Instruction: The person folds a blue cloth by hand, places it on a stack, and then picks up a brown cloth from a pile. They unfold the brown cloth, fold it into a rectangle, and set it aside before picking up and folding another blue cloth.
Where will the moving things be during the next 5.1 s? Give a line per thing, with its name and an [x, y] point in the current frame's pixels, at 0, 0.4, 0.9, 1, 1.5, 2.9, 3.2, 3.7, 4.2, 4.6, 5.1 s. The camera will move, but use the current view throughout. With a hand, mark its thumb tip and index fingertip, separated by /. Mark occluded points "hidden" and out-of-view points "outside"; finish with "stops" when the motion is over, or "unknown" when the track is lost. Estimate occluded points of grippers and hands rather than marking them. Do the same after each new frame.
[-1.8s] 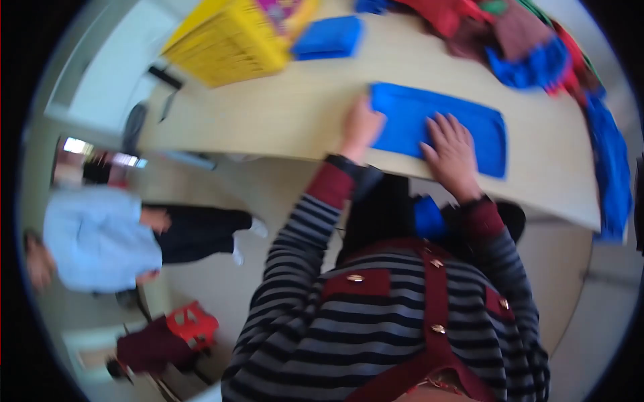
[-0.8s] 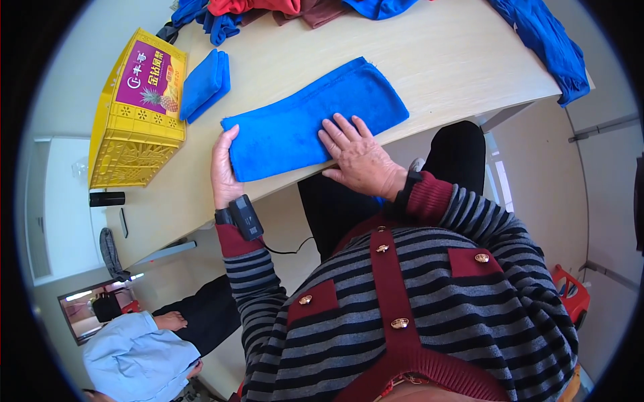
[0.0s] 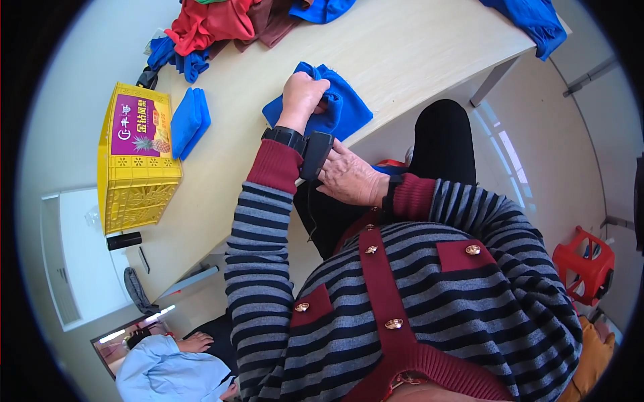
blue cloth: [322, 109] [319, 112] [321, 107] [323, 102] [320, 117] [319, 116] [317, 116] [322, 115] [316, 115] [320, 112] [309, 113]
left hand: [329, 81]/[322, 88] [280, 118]/[276, 116] [307, 136]/[291, 112] [313, 139]/[294, 113] [324, 145]/[294, 113] [332, 161]/[292, 121] [323, 176]/[289, 134] [332, 162]/[307, 131] [327, 167]/[311, 140] [298, 122]/[285, 105] [295, 150]/[280, 140]
right hand: [319, 193]/[304, 164] [325, 186]/[307, 157] [320, 189]/[308, 167] [299, 163]/[293, 142] [308, 112]/[306, 87] [327, 104]/[323, 80] [330, 96]/[325, 70] [304, 120]/[301, 95] [323, 104]/[320, 78] [338, 127]/[340, 103] [310, 113]/[311, 92]

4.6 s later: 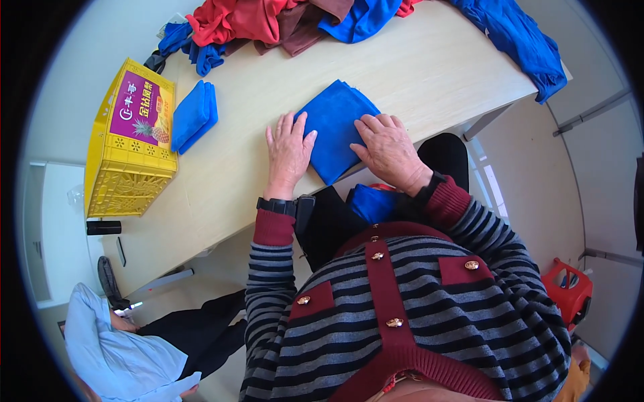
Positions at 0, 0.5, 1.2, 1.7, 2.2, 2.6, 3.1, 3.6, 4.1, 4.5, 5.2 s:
blue cloth: [337, 129] [326, 128] [333, 126] [336, 122] [333, 125] [332, 127] [328, 125] [329, 129] [294, 192] [215, 177] [192, 107]
left hand: [313, 135]/[302, 117] [306, 162]/[292, 150] [331, 123]/[315, 100] [334, 119]/[316, 97] [335, 115]/[320, 93] [329, 144]/[307, 118] [343, 163]/[318, 131] [340, 177]/[318, 150] [293, 208]/[292, 195] [190, 177]/[195, 167] [180, 121]/[186, 120]
right hand: [355, 146]/[358, 124] [328, 128]/[330, 108] [329, 121]/[332, 91] [328, 117]/[333, 90] [333, 115]/[335, 89] unknown

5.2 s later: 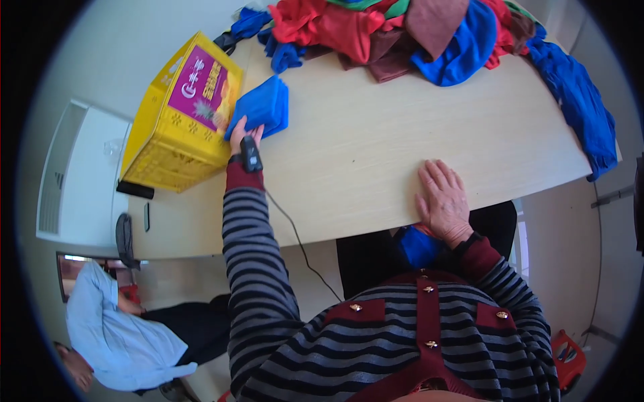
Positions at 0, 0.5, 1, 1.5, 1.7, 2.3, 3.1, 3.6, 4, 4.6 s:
brown cloth: [435, 22] [435, 22] [435, 22] [450, 15] [487, 70] [454, 158] [387, 225] [403, 266] [398, 119] [415, 161]
left hand: [243, 118]/[249, 118] [300, 132]/[304, 134] [387, 64]/[385, 70] [434, 39]/[434, 43] [448, 104]/[446, 107] [388, 220]/[382, 224] [319, 206]/[317, 206] [246, 206]/[244, 208] [261, 63]/[254, 60] [343, 230]/[339, 226]
right hand: [420, 197]/[423, 169] [419, 202]/[423, 174] [484, 171]/[493, 150] [484, 172]/[493, 152] [485, 173]/[494, 154] [451, 179]/[450, 167] [346, 208]/[340, 207] [445, 245]/[400, 229] [486, 58]/[484, 40] [487, 187]/[485, 180]

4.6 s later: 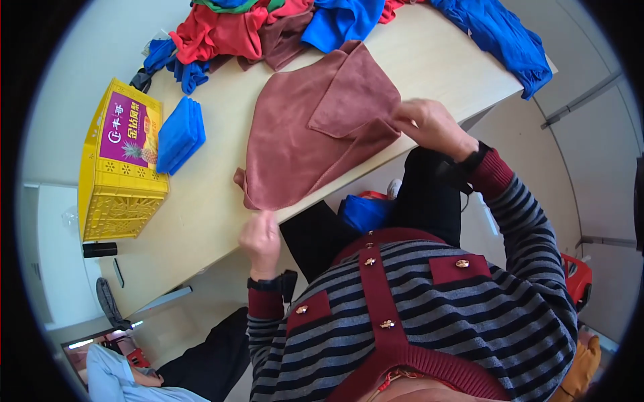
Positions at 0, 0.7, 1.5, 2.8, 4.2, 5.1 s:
brown cloth: [314, 126] [307, 133] [286, 124] [306, 132] [304, 164] [297, 138]
left hand: [273, 213]/[267, 210] [232, 179]/[233, 177] [147, 204]/[147, 201] [184, 237]/[181, 232] [286, 147]/[278, 126] [305, 224]/[300, 220]
right hand: [399, 127]/[394, 121] [340, 117]/[330, 113] [443, 37]/[437, 32] [479, 96]/[471, 94] [298, 147]/[277, 141] [276, 41]/[263, 44]

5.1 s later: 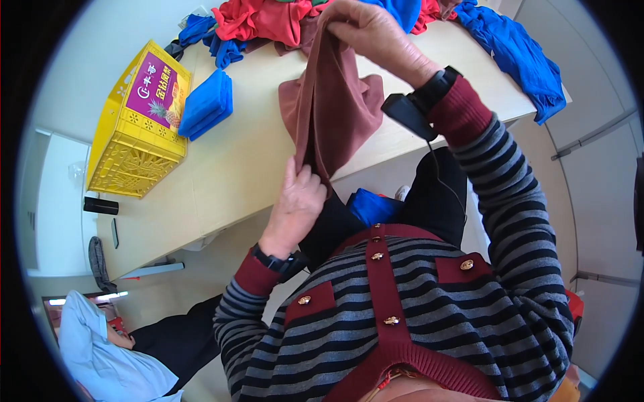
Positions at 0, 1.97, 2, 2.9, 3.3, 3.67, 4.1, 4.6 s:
brown cloth: [330, 111] [314, 83] [316, 91] [302, 123] [292, 124] [276, 123] [311, 74] [325, 105]
left hand: [319, 197]/[315, 192] [221, 139]/[220, 137] [229, 152]/[228, 149] [286, 180]/[282, 175] [236, 177]/[236, 172] [195, 153]/[197, 147] [197, 59]/[202, 58] [253, 166]/[254, 163]
right hand: [330, 24]/[318, 24] [386, 84]/[383, 79] [382, 107]/[379, 103] [361, 132]/[353, 130] [372, 106]/[369, 102] [386, 64]/[384, 60] outside [409, 119]/[408, 115]

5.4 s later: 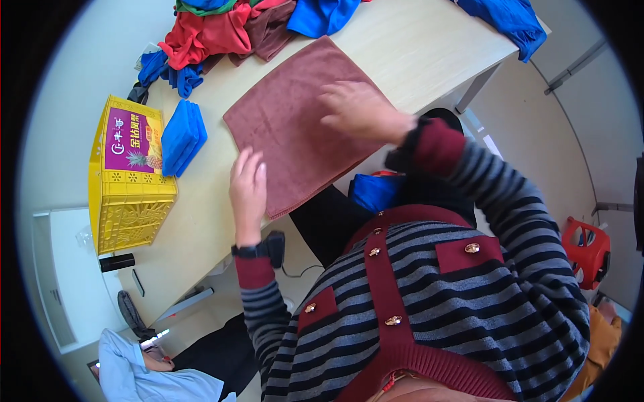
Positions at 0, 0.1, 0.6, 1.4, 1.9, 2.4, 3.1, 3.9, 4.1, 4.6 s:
brown cloth: [304, 126] [306, 123] [312, 123] [318, 122] [316, 130] [315, 122] [316, 127] [313, 123] stops
left hand: [263, 170]/[261, 160] [277, 151]/[269, 135] [281, 154]/[262, 137] [281, 101]/[266, 89] [253, 110]/[234, 107] [263, 108]/[243, 97] [267, 102]/[249, 93] [285, 150]/[265, 135] [276, 156]/[256, 142] [273, 151]/[252, 139]
right hand: [323, 123]/[322, 102] [301, 140]/[298, 111] [353, 92]/[355, 66] [288, 95]/[282, 76] [315, 62]/[315, 44] [320, 62]/[315, 44] [316, 62]/[314, 45] [320, 127]/[314, 100] [351, 100]/[350, 73] [355, 111]/[352, 84]

